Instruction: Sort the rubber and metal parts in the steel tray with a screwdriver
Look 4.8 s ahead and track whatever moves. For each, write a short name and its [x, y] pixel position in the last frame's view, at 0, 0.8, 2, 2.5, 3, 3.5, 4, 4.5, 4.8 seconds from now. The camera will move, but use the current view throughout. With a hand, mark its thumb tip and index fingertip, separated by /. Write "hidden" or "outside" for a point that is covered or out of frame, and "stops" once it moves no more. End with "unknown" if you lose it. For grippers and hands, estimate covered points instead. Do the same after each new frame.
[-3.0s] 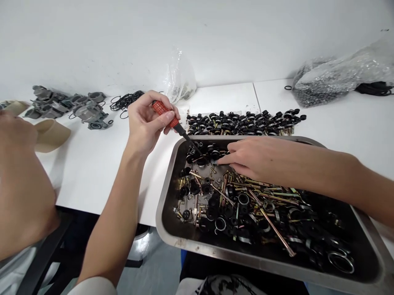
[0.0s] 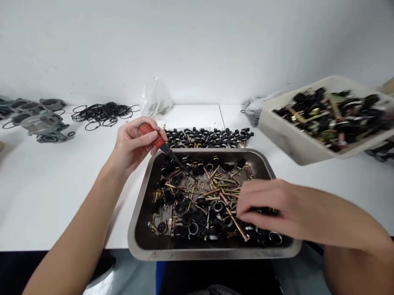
red-handled screwdriver: [164, 147] [155, 140] [144, 134] [140, 134] [133, 132] [127, 131] [124, 131] [123, 137] [115, 152]
left hand: [161, 135]/[157, 131] [148, 127]/[145, 123] [133, 124]/[131, 121] [128, 122]/[125, 121] [120, 118]/[116, 120] [111, 117]/[108, 119] [110, 119]/[106, 117] [102, 115]/[104, 126] [101, 138]/[97, 145]
right hand: [251, 221]/[256, 232] [320, 179]/[308, 192] unknown

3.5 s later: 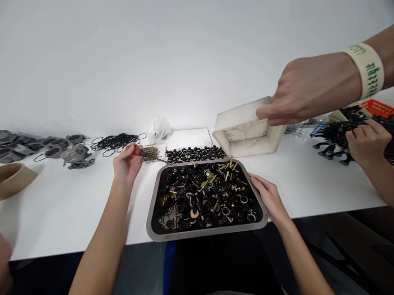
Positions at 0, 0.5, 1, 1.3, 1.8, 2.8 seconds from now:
red-handled screwdriver: [144, 153] [142, 153] [140, 158] [134, 169] [135, 168] [132, 170]
left hand: [135, 145]/[133, 147] [133, 146]/[132, 145] [127, 144]/[130, 151] [125, 160]/[124, 164] [127, 158]/[125, 162] [122, 160]/[121, 165]
right hand: [250, 176]/[244, 173] [245, 169]/[240, 160] [238, 169]/[229, 160] [215, 185]/[212, 164] [187, 190]/[186, 172] [203, 193]/[194, 174]

